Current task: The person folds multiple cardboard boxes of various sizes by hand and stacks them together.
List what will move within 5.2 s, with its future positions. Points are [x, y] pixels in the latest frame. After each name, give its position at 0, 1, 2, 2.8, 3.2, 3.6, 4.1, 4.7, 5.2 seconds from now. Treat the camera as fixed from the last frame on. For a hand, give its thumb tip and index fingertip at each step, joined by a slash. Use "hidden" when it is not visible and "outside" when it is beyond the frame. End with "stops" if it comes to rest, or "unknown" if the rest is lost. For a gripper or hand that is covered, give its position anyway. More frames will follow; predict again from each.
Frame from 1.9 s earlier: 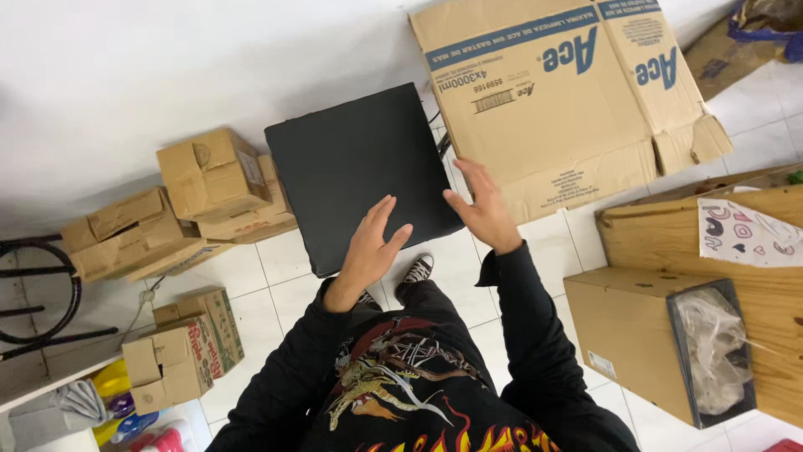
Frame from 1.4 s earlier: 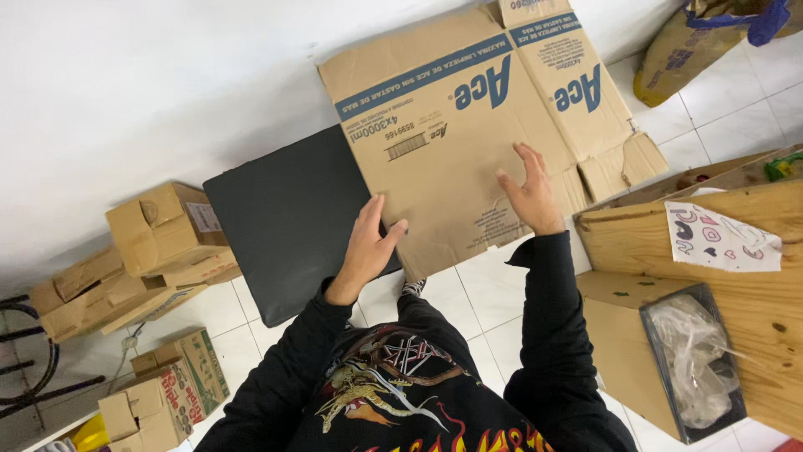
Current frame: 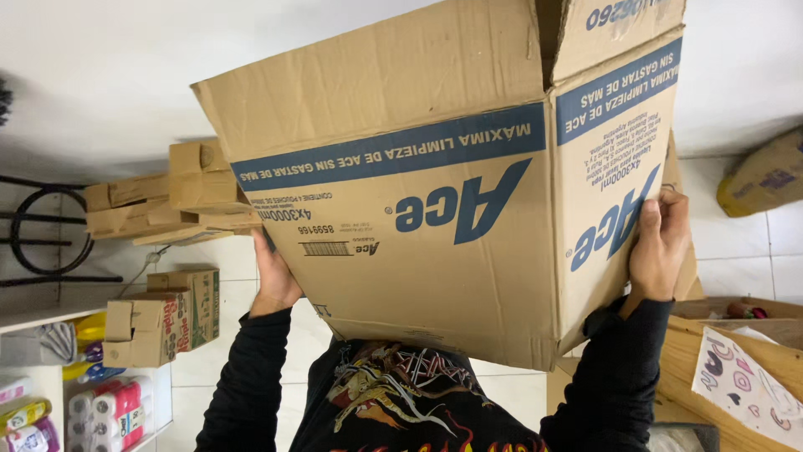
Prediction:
large Ace cardboard box: [464, 188] [307, 180] [218, 231] [265, 227] [247, 221] [244, 212] [230, 221] [259, 220] [264, 220]
left hand: [252, 236]/[297, 229] [171, 237]/[196, 225] [102, 230]/[78, 182] [195, 302]/[208, 239] [232, 234]/[205, 192] [237, 224]/[180, 158] [231, 206]/[188, 186] [227, 203]/[212, 209] [232, 180]/[207, 189]
right hand: [654, 201]/[646, 198] [440, 136]/[432, 127] [405, 196]/[387, 173] [407, 169]/[397, 152] [414, 139]/[396, 122] [397, 164]/[373, 143] [322, 171]/[347, 137] [361, 170]/[347, 163] [370, 163]/[347, 159]

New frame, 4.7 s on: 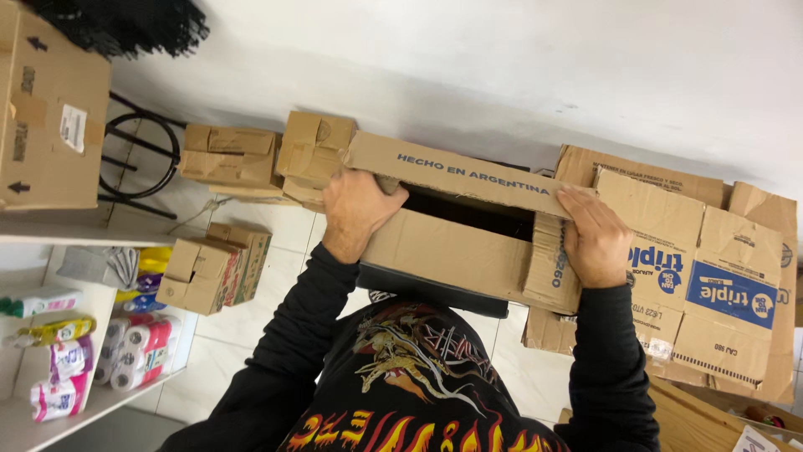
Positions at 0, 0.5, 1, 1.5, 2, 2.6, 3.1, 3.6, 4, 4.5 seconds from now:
large Ace cardboard box: [462, 226] [456, 224] [455, 233] [455, 238] [442, 243] [445, 245] [444, 244] [440, 252] [455, 180] [450, 194]
left hand: [398, 195]/[373, 194] [400, 173]/[369, 174] [366, 168]/[354, 163] [357, 159]/[356, 174] [359, 157]/[354, 153] [354, 167]/[353, 161] [400, 216]/[390, 191] [368, 221]/[330, 196] [265, 254]/[283, 237] [316, 239]/[330, 232]
right hand: [565, 207]/[553, 196] [574, 202]/[555, 193] [572, 208]/[556, 199] [567, 213]/[547, 204] [490, 203]/[483, 194] [482, 234]/[467, 218] [472, 249]/[466, 223] [541, 249]/[561, 235] [618, 296]/[599, 254] [565, 263]/[555, 235]

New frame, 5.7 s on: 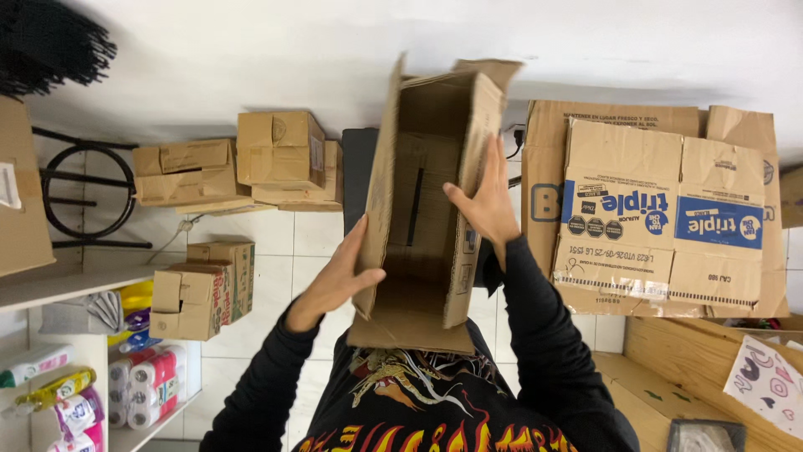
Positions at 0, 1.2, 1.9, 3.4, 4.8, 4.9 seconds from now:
large Ace cardboard box: [424, 207] [450, 194] [425, 201] [422, 197] [176, 253] [164, 239]
left hand: [384, 269]/[364, 222] [410, 330]/[418, 279] [423, 187]/[391, 139] [386, 226]/[364, 188] [203, 298]/[177, 300] [194, 286]/[170, 289]
right hand: [444, 186]/[491, 140] [515, 89]/[487, 61] [445, 103]/[453, 59] [475, 228]/[487, 198] [215, 245]/[203, 204] [203, 231]/[195, 194]

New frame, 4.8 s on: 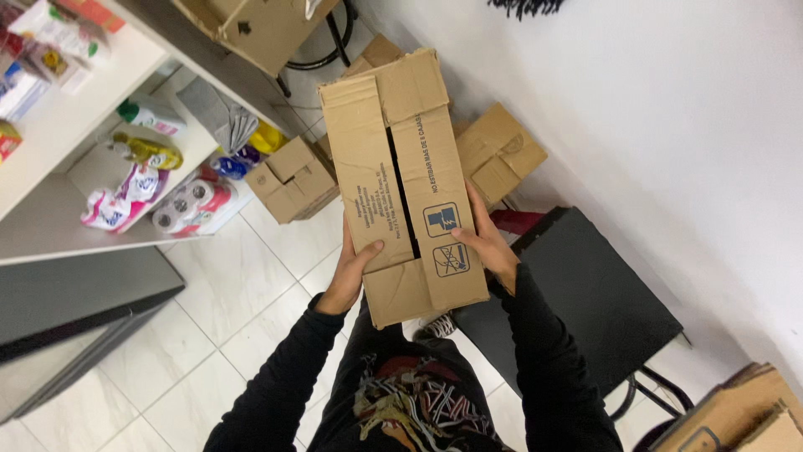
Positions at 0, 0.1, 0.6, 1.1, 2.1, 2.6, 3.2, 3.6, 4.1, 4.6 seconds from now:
large Ace cardboard box: [401, 188] [395, 160] [368, 115] [372, 93] [419, 53] [408, 56] [412, 49] [418, 54] [419, 49] [430, 62]
left hand: [380, 241]/[347, 211] [376, 219]/[344, 193] [364, 173]/[333, 155] [375, 160]/[343, 146] [419, 103]/[387, 91] [409, 99]/[380, 102] [414, 92]/[378, 86] [406, 80]/[376, 86] [399, 65]/[378, 74] [429, 98]/[399, 100]
right hand: [453, 226]/[468, 179] [445, 199]/[459, 157] [413, 144]/[420, 112] [414, 109]/[415, 79] [458, 53]/[462, 24] [437, 46]/[450, 30] [435, 47]/[446, 19] [478, 55]/[489, 47] [482, 43]/[486, 36] [499, 72]/[505, 58]

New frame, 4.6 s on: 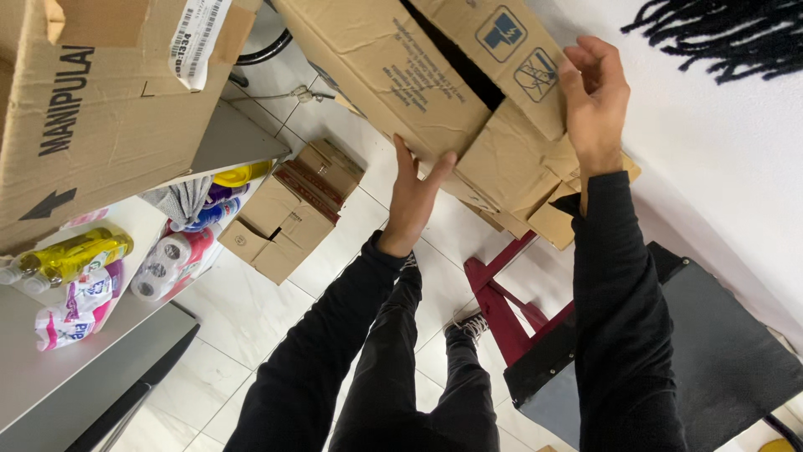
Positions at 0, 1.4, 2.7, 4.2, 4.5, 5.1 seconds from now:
large Ace cardboard box: [445, 82] [393, 112] [442, 20] stops
left hand: [455, 156]/[400, 140] [210, 54]/[236, 40] [447, 92]/[384, 18] outside outside outside
right hand: [569, 66]/[582, 40] [583, 126]/[564, 90] [515, 98]/[563, 51] outside outside outside

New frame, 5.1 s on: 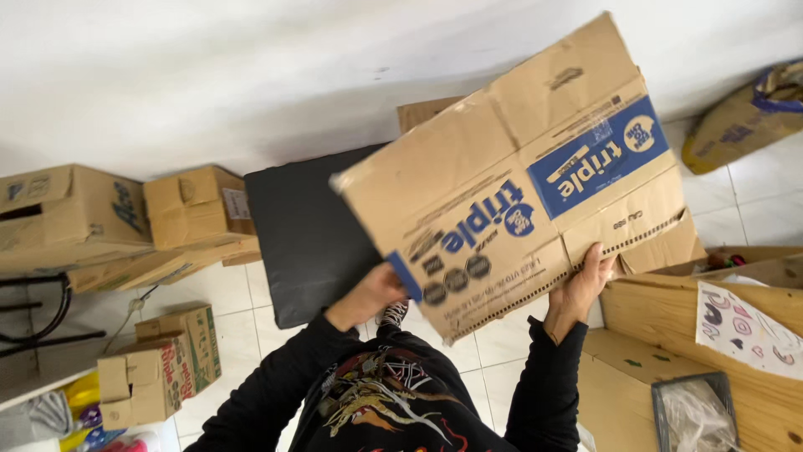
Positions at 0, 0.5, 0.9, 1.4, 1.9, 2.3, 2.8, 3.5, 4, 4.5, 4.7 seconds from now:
small cardboard box with blue 'triple' print: [514, 188] [397, 204] [332, 250] [279, 251] [306, 238] [314, 246] [328, 246] [323, 242] [310, 238] stops
left hand: [404, 292]/[408, 282] [272, 236]/[299, 235] [254, 289]/[263, 276] [271, 279]/[279, 250] [235, 285]/[237, 265] [271, 309]/[244, 272] [300, 298]/[273, 252] [301, 284]/[293, 256] [321, 268]/[289, 199] [318, 230]/[270, 197] [313, 230]/[267, 197]
right hand: [595, 251]/[606, 245] [499, 199]/[498, 185] [424, 208]/[427, 195] [318, 259]/[325, 218] [391, 229]/[385, 219] [381, 215]/[369, 201] [383, 195]/[379, 170] [368, 192]/[368, 169] [341, 205]/[345, 190] [305, 205]/[310, 198] [318, 206]/[323, 210]

